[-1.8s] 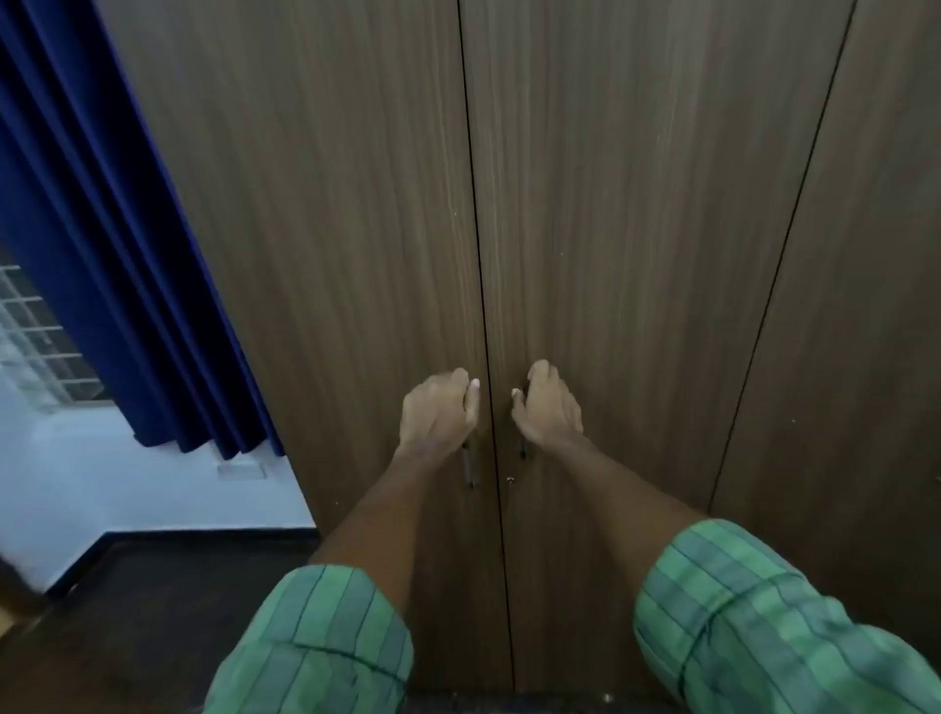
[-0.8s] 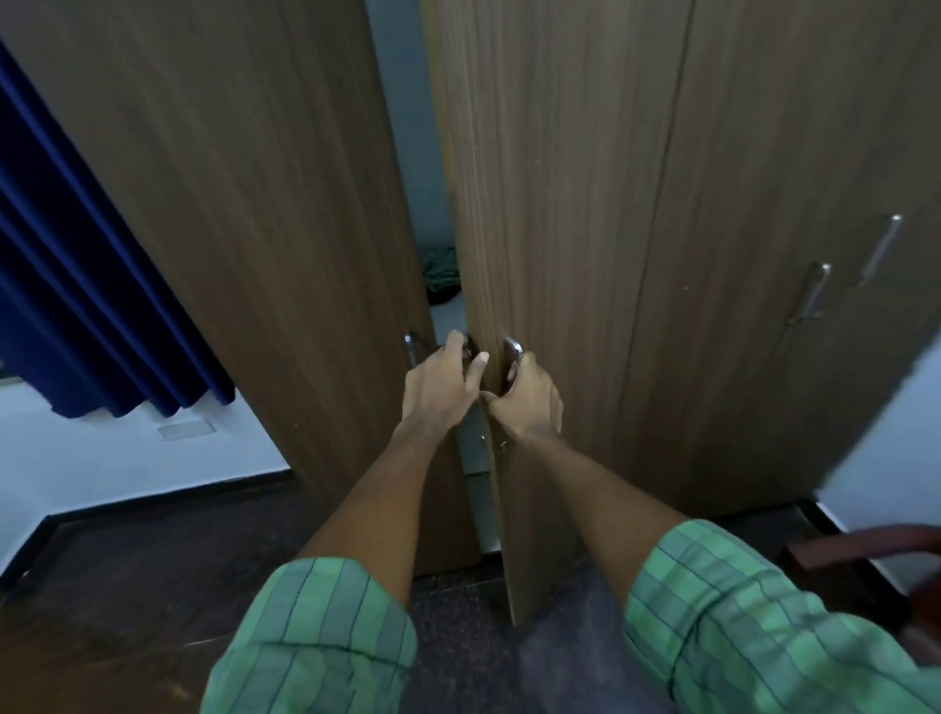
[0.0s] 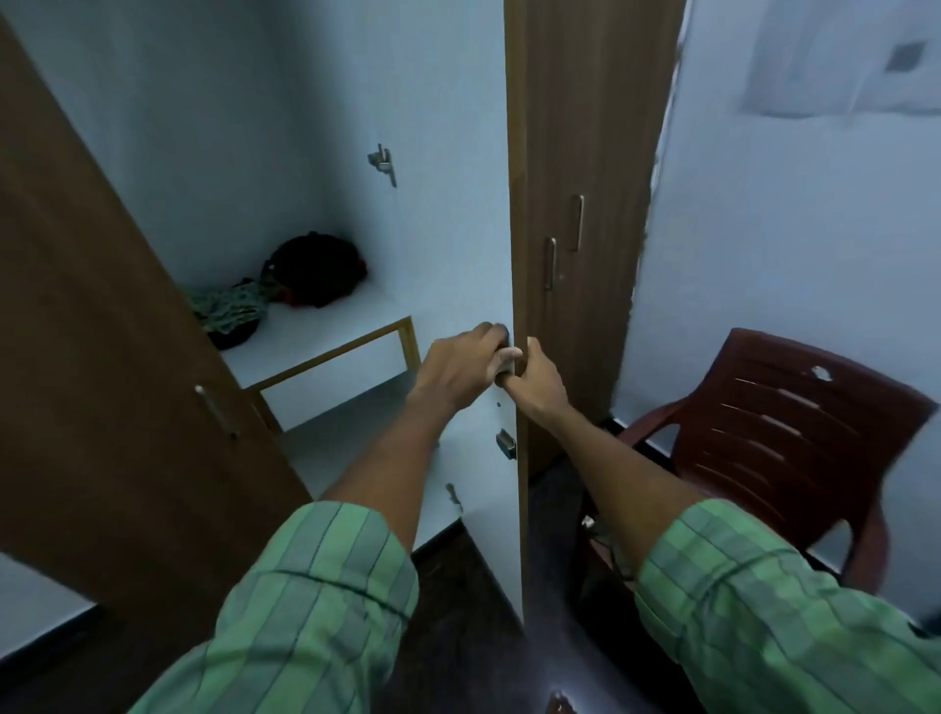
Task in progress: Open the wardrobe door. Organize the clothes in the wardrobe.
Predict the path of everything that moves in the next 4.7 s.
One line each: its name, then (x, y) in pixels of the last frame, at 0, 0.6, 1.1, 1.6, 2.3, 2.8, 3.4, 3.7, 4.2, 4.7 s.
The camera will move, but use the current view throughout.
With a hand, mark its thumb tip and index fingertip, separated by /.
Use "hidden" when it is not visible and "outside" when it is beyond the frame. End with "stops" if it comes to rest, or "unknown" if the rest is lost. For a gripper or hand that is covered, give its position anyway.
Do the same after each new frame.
wooden wardrobe door: (103, 397) (103, 397) (103, 397) (4, 328) outside outside outside outside outside outside
left hand: (514, 346)/(498, 344) (511, 349)/(511, 346) (340, 377)/(346, 379) (215, 391)/(218, 390) (191, 410)/(180, 436) (78, 583)/(26, 613) outside outside (76, 501)/(87, 493) (236, 340)/(242, 337)
right hand: (495, 372)/(509, 355) (526, 374)/(556, 370) (352, 425)/(365, 423) (241, 411)/(251, 398) (225, 467)/(235, 442) (96, 667)/(109, 640) outside outside (169, 498)/(143, 486) (282, 354)/(277, 344)

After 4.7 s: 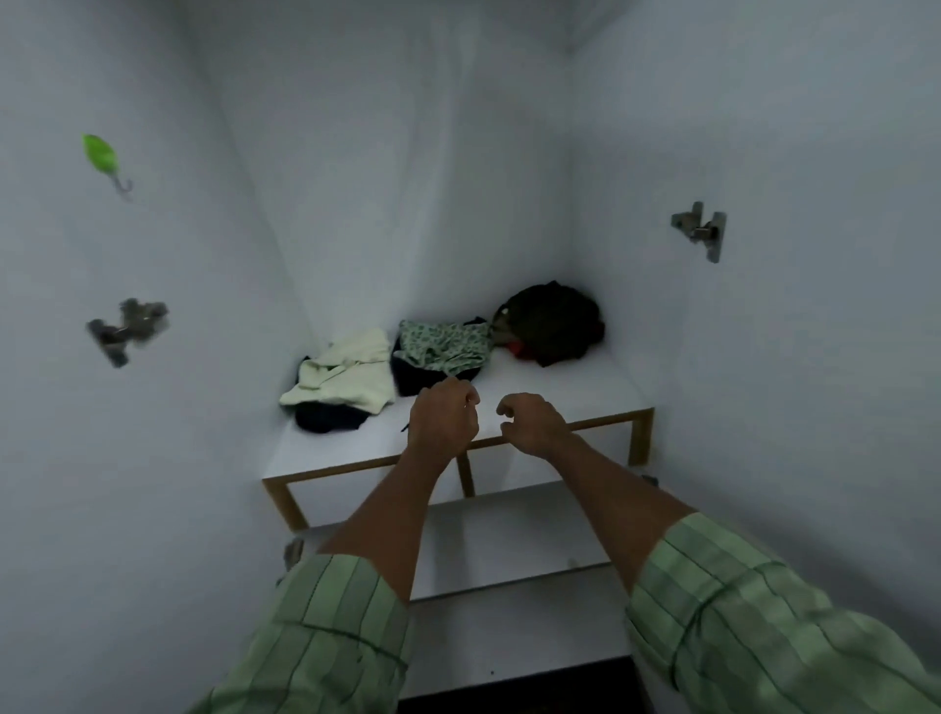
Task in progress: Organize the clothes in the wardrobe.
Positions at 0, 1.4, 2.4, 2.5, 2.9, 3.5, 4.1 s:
dark olive garment: (554, 319) (552, 311) (577, 322) (577, 323) (569, 346) (583, 366) (573, 368)
brown garment: (503, 330) (503, 330) (534, 333) (533, 332) (557, 293) (565, 326) (571, 321)
red coat: (518, 349) (518, 349) (518, 349) (518, 349) (518, 349) (527, 326) (523, 300)
left hand: (465, 407)/(472, 404) (502, 335)/(503, 353) (507, 331)/(499, 341) (508, 328)/(503, 336) (564, 303)/(569, 301) (528, 311)/(513, 338) (524, 309)/(522, 315)
right hand: (504, 429)/(500, 414) (515, 319)/(548, 304) (589, 302)/(581, 305) (589, 303)/(581, 306) (564, 275)/(554, 290) (566, 300)/(575, 314) (580, 307)/(580, 314)

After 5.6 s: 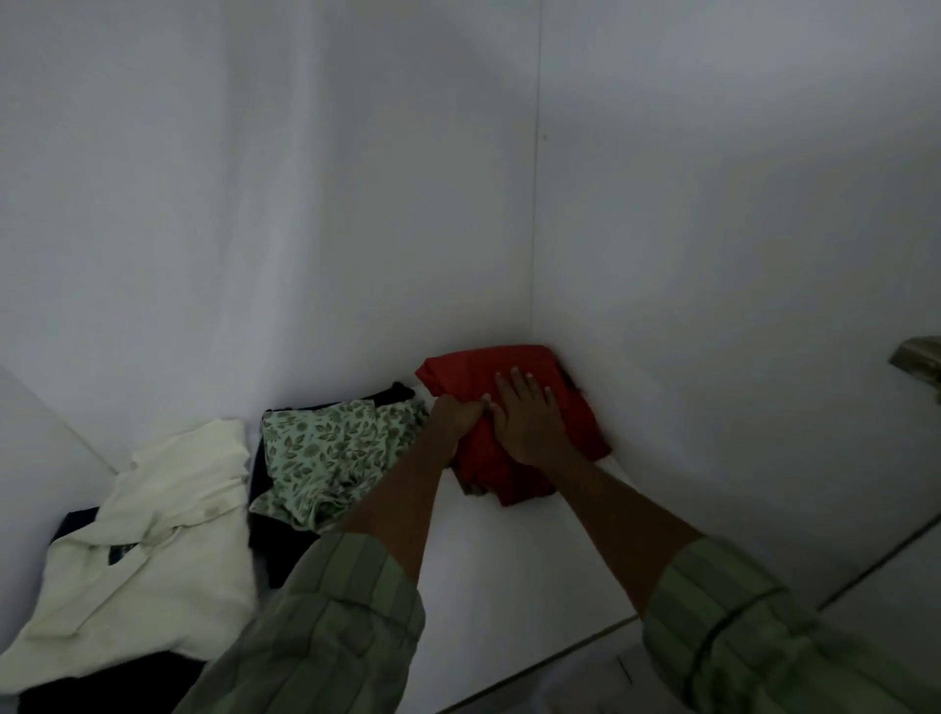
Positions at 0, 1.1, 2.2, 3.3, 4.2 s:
red coat: (512, 417) (525, 401) stops
green leaf-print garment: (335, 459) (360, 467) (367, 462) (388, 469) (404, 459)
dark drawstring shorts: (279, 545) (279, 545) (279, 545) (305, 482) (261, 431)
left hand: (492, 392)/(477, 399) (319, 482)/(275, 455) (326, 449)/(277, 442) (317, 480)/(272, 485) (243, 410)/(235, 373)
right hand: (494, 404)/(503, 381) (334, 506)/(328, 456) (337, 449)/(341, 449) (375, 443)/(376, 456) (413, 402)/(385, 411)

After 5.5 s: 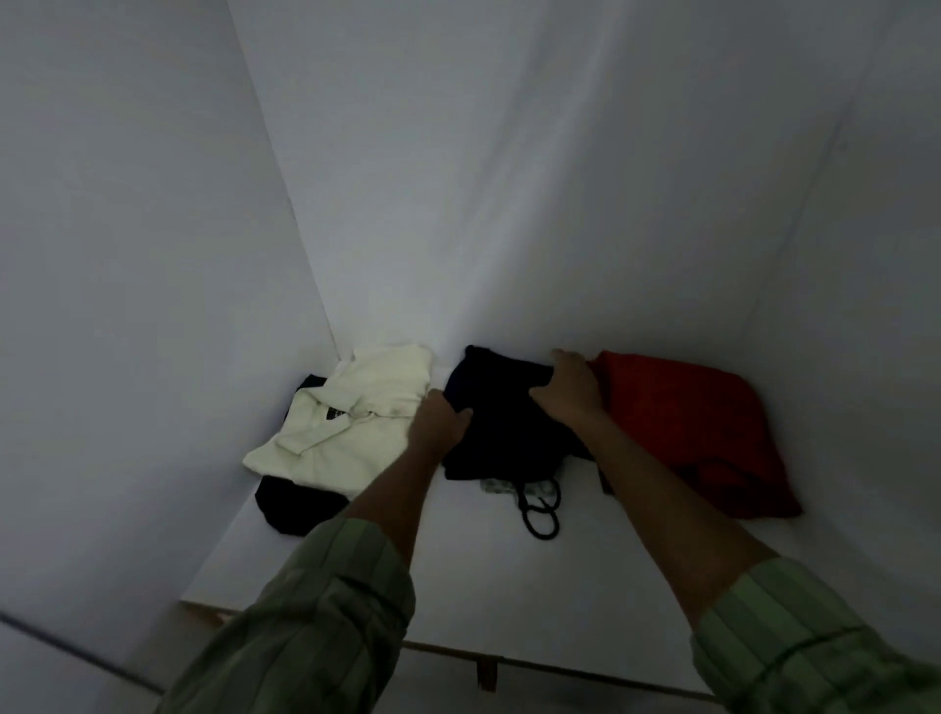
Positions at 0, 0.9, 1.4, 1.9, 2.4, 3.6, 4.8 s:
cream collared shirt: (353, 420) (342, 421) (335, 423) (364, 432) (392, 432) (349, 494) (349, 494)
folded navy garment: (297, 504) (297, 504) (297, 504) (297, 504) (321, 449) (329, 323) (339, 410)
left hand: (475, 411)/(445, 416) (337, 428)/(288, 436) (404, 428)/(402, 422) (387, 405)/(379, 398) (338, 442)/(292, 432) (331, 289)/(323, 283) (508, 379)/(522, 360)
right hand: (532, 390)/(549, 365) (349, 456)/(351, 413) (388, 401)/(375, 413) (367, 391)/(370, 414) (415, 415)/(414, 418) (417, 349)/(390, 369) (517, 365)/(514, 362)

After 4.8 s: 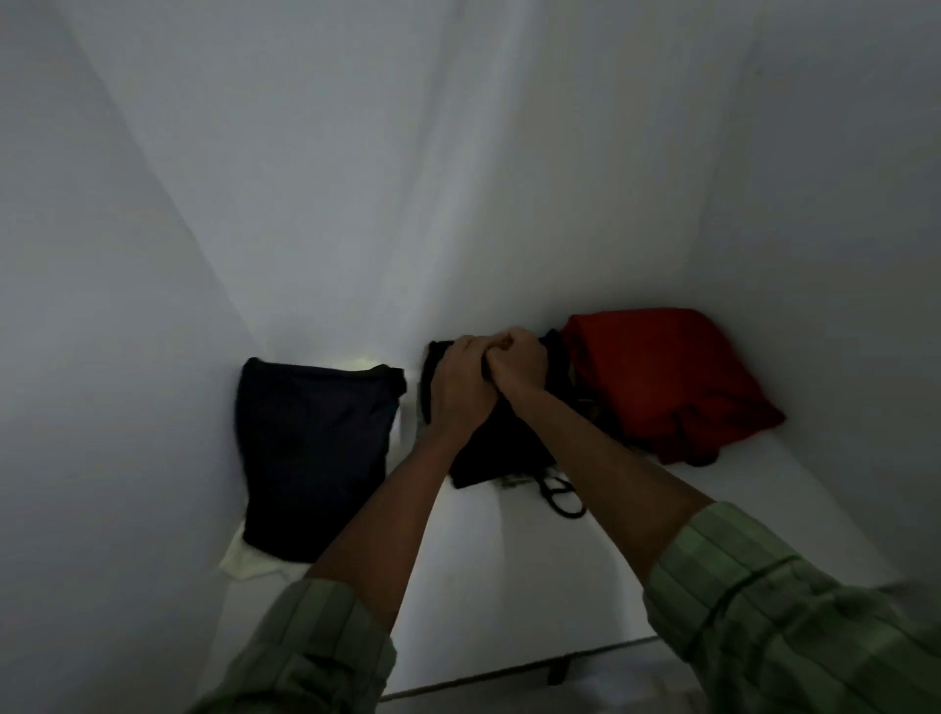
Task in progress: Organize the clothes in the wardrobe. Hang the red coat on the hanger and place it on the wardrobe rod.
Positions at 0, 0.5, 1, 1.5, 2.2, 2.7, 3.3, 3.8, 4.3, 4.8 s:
red coat: (665, 378) (711, 383) (742, 395) (678, 528) (577, 628) (554, 683) (429, 651) (422, 644) (425, 643) outside
left hand: (492, 369)/(501, 346) (665, 341)/(618, 344) (702, 378)/(676, 368) (644, 553)/(635, 526) (593, 680)/(571, 648) (613, 693)/(461, 562) outside/(305, 651) (522, 602)/(466, 567) (553, 635)/(480, 537) (572, 628)/(457, 539)
right hand: (496, 352)/(492, 350) (669, 398)/(681, 354) (680, 426)/(707, 386) (702, 563)/(757, 517) (586, 585)/(678, 535) (495, 576)/(503, 510) (424, 673)/(430, 561) (529, 637)/(512, 552) (570, 610)/(642, 537) (521, 530)/(517, 524)

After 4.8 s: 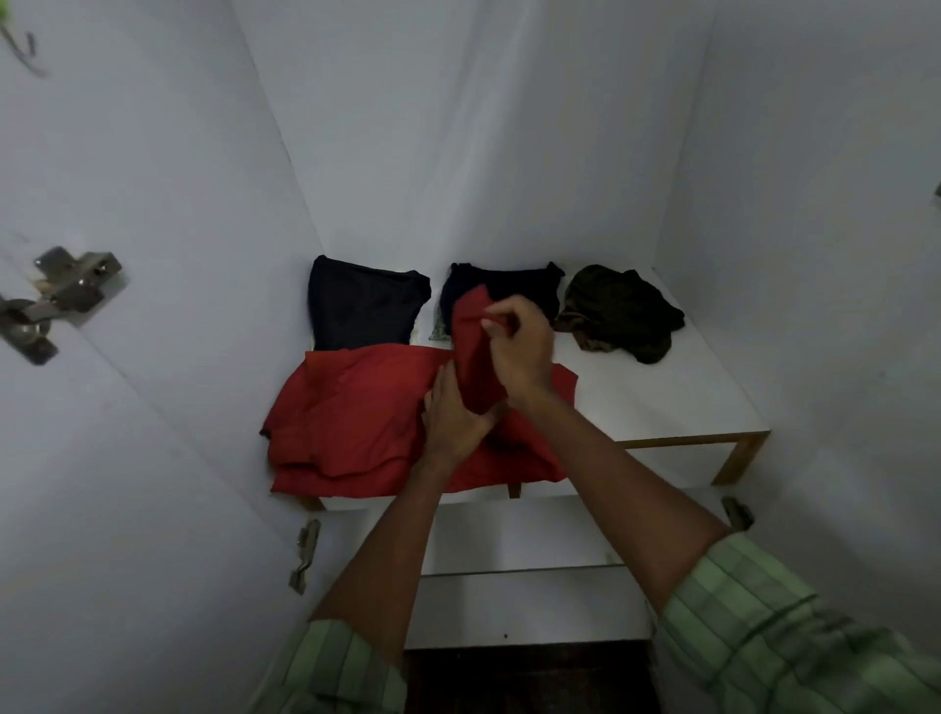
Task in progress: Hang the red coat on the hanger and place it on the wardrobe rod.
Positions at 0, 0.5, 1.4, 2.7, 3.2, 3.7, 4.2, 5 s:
red coat: (419, 417) (429, 420) (469, 426) (505, 406) (512, 406) (503, 407) (480, 409) (493, 438)
left hand: (513, 397)/(452, 360) (375, 429)/(365, 383) (594, 436)/(589, 398) (512, 239)/(496, 216) (571, 341)/(595, 317) (541, 357)/(560, 340) (519, 399)/(542, 378) (588, 496)/(602, 496)
right hand: (486, 328)/(484, 320) (465, 436)/(473, 383) (678, 429)/(742, 446) (608, 356)/(612, 344) (592, 362)/(601, 359) (583, 390)/(574, 360) (598, 461)/(616, 443) (653, 532)/(637, 515)

